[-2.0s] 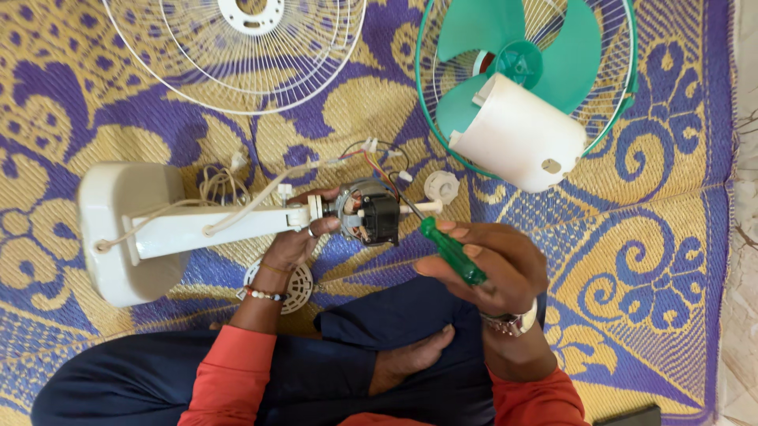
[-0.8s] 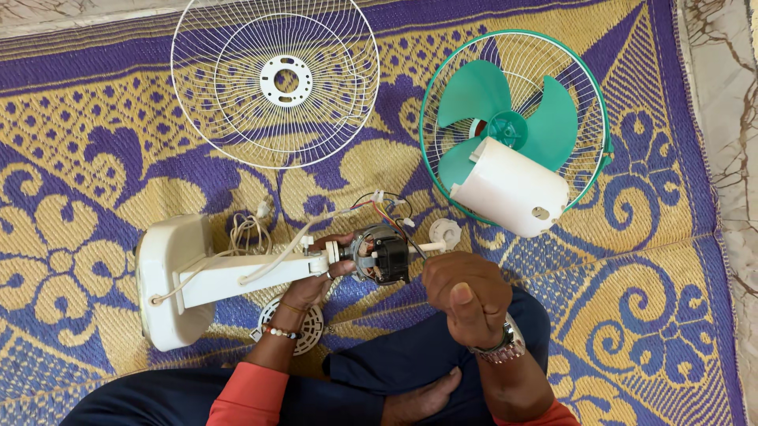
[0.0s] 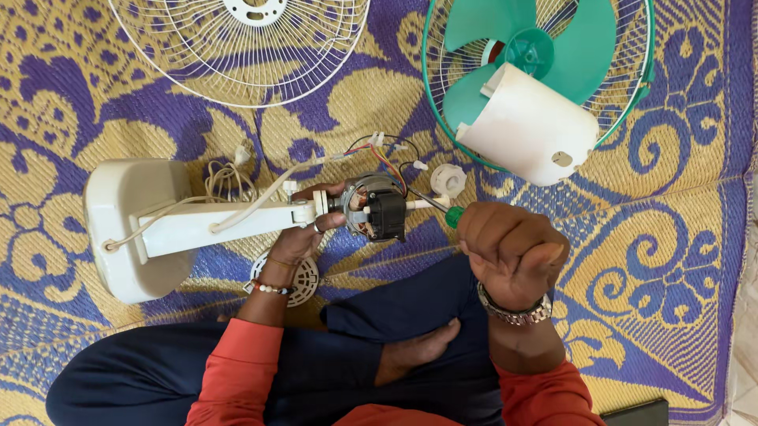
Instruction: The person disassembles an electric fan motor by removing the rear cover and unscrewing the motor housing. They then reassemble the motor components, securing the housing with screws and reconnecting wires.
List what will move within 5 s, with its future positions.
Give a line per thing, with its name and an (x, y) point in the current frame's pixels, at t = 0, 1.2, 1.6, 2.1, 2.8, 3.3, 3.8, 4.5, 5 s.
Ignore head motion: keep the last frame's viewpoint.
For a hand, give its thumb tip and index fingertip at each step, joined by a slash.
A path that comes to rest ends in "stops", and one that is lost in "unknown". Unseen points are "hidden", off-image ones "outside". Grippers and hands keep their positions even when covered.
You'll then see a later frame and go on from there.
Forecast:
green-handled screwdriver: (454, 217) (436, 227) (429, 224) (464, 222) (468, 216) (442, 228) (432, 234) (443, 237) (460, 231)
left hand: (341, 219)/(340, 188) (339, 224)/(340, 192) (343, 225)/(340, 195) (340, 229)/(339, 197) (338, 228)/(338, 197) (340, 229)/(341, 197) (344, 229)/(344, 196) (347, 233)/(346, 199) (349, 240)/(348, 206)
right hand: (562, 253)/(509, 268) (530, 285)/(476, 282) (488, 288)/(465, 290) (598, 248)/(528, 256) (604, 242)/(535, 248) (526, 287)/(469, 273) (495, 294)/(479, 302) (536, 286)/(493, 299) (411, 251)/(417, 267)

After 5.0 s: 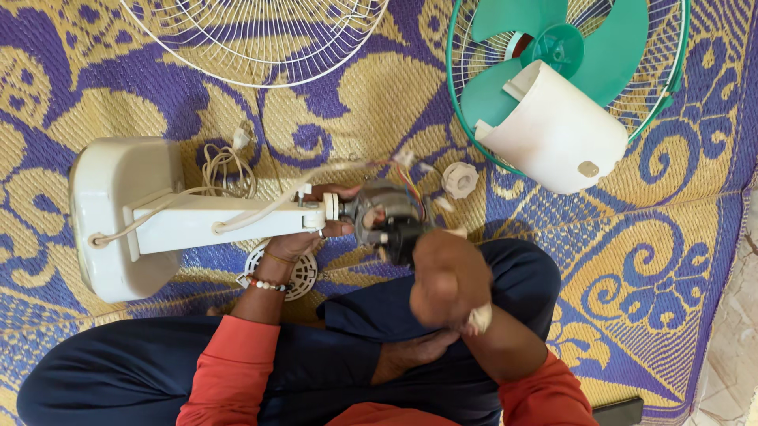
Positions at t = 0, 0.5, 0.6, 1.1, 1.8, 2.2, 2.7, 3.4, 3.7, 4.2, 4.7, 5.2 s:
green-handled screwdriver: (483, 236) (495, 230) (491, 227) (474, 215) (481, 206) (479, 210) (520, 219) (497, 235) (496, 232) (489, 235) (482, 244) (476, 247)
white fan stand with exposed motor: (242, 219) (236, 215) (235, 215) (238, 194) (258, 216) stops
left hand: (350, 230)/(351, 193) (348, 226)/(351, 194) (348, 224)/(349, 194) (344, 196)/(345, 174) (411, 258)/(452, 174) (413, 245)/(400, 183) (408, 255)/(398, 183) (413, 254)/(394, 185) (413, 256)/(388, 191) (412, 257)/(388, 191) (412, 261)/(393, 204) (410, 260)/(389, 208)
right hand: (434, 256)/(435, 271) (568, 262)/(535, 272) (512, 202)/(501, 217) (437, 221)/(443, 213) (444, 212)/(449, 206) (439, 219)/(448, 208) (675, 280)/(581, 278) (652, 320)/(556, 299) (650, 314)/(552, 294) (632, 327)/(536, 295) (577, 338)/(512, 321) (559, 329)/(516, 325)

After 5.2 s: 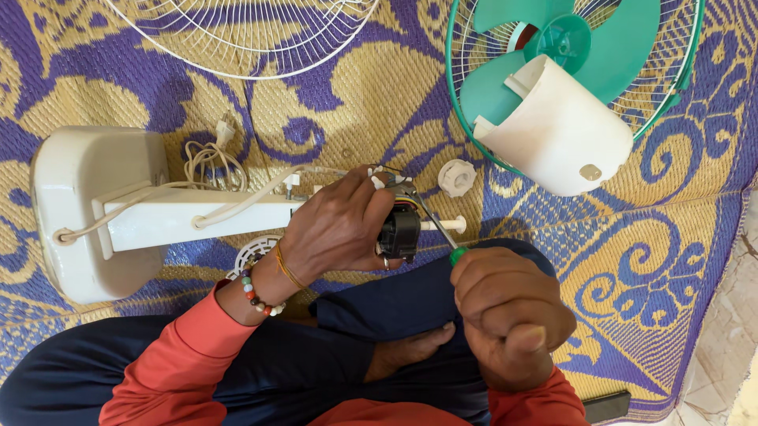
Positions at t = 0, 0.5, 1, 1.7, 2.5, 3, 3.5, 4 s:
green-handled screwdriver: (458, 254) (453, 254) (455, 261) (443, 259) (464, 261) (473, 260) stops
right hand: (540, 349)/(498, 334) (504, 349)/(484, 335) (521, 357)/(489, 342) (496, 346)/(467, 334) (532, 329)/(504, 337) (593, 335)/(521, 336) (588, 327)/(516, 331) (588, 326)/(515, 332)

